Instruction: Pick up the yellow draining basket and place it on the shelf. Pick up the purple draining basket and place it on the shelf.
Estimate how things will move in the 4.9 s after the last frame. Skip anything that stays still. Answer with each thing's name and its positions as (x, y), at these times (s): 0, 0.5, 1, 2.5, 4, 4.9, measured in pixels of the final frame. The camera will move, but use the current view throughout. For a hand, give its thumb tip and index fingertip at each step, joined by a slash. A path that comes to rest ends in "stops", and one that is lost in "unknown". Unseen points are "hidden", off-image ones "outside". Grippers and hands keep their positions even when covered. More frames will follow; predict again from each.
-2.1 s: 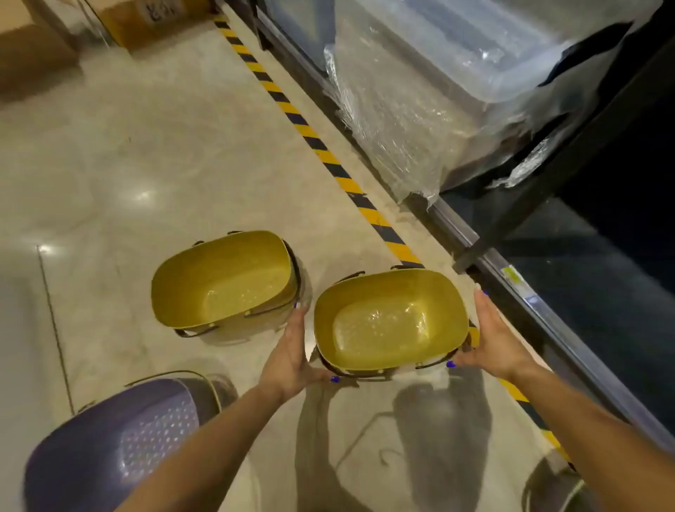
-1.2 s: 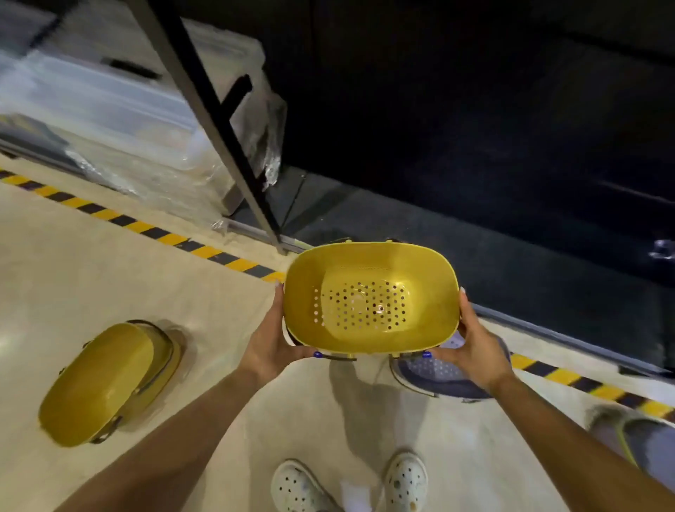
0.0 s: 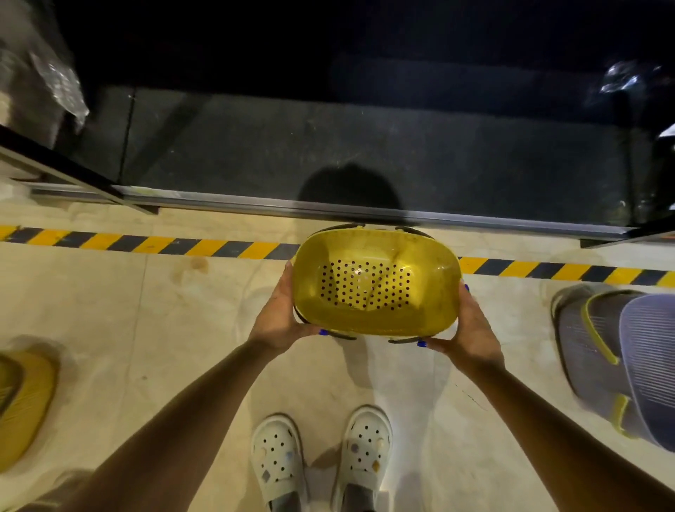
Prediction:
yellow draining basket: (376, 282) (265, 349) stops
purple draining basket: outside outside outside outside (384, 283) (323, 319)
left hand: (334, 322)/(301, 255) outside unknown
right hand: (415, 335)/(458, 278) outside unknown

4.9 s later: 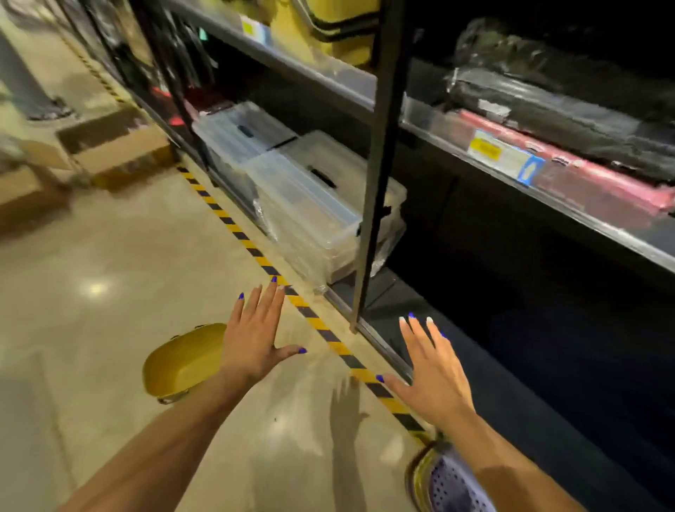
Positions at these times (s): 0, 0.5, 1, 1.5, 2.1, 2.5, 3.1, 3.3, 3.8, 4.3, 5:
yellow draining basket: (187, 361) (187, 361) (187, 361) (213, 342) (392, 341) (514, 487) (461, 497) (450, 494) (441, 476) stops
left hand: (307, 346)/(278, 285) (100, 366)/(71, 321) (158, 401)/(123, 377) (168, 366)/(150, 338) (315, 339)/(322, 282) (466, 494)/(490, 437) outside/(460, 465) outside/(472, 468) outside outside outside
right hand: (381, 371)/(406, 316) (172, 329)/(187, 283) (212, 370)/(223, 330) (223, 355)/(247, 315) (395, 402)/(471, 362) outside outside outside outside outside outside

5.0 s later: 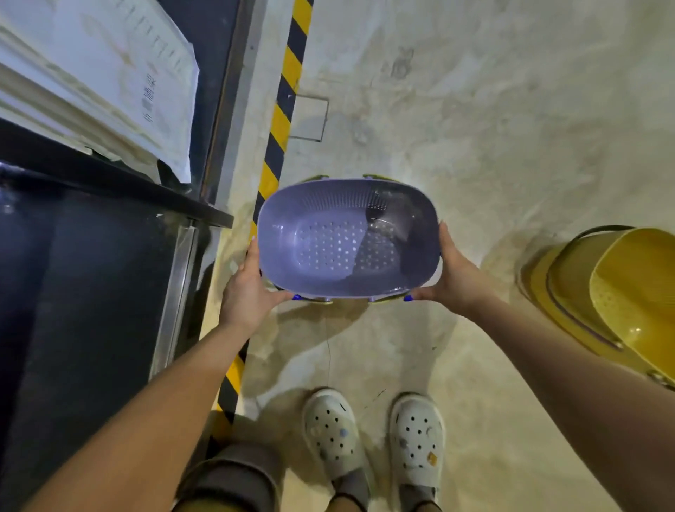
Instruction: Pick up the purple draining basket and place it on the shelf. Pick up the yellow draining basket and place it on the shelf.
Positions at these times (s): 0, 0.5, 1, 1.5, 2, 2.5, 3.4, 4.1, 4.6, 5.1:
purple draining basket: (349, 240) (225, 227) hidden outside outside outside hidden hidden hidden outside
yellow draining basket: (628, 301) (628, 301) (628, 301) (628, 301) (628, 301) (628, 301) (628, 301) (628, 301) (641, 301) outside
left hand: (298, 292)/(259, 233) (117, 388)/outside unknown
right hand: (407, 289)/(444, 217) (373, 343)/(419, 93) unknown

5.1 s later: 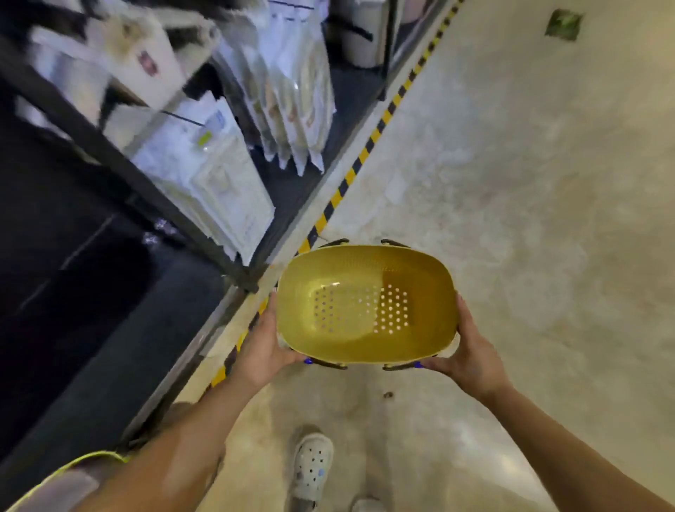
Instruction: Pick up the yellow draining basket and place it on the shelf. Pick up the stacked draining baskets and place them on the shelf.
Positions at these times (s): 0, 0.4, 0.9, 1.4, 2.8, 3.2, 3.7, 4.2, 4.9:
yellow draining basket: hidden hidden hidden hidden outside outside outside outside (11, 507)
purple draining basket: (63, 488) (63, 488) (63, 488) hidden (150, 451) (32, 448) (20, 450) outside outside
yellow draining basket: (367, 304) (76, 409) outside outside (35, 447) outside outside outside outside
left hand: (317, 355)/(280, 284) outside outside outside outside outside outside outside outside
right hand: (415, 361)/(457, 285) (49, 500)/(59, 349) outside outside (190, 511)/(194, 433) outside/(142, 456) outside/(130, 456) outside (38, 470)/(6, 410)

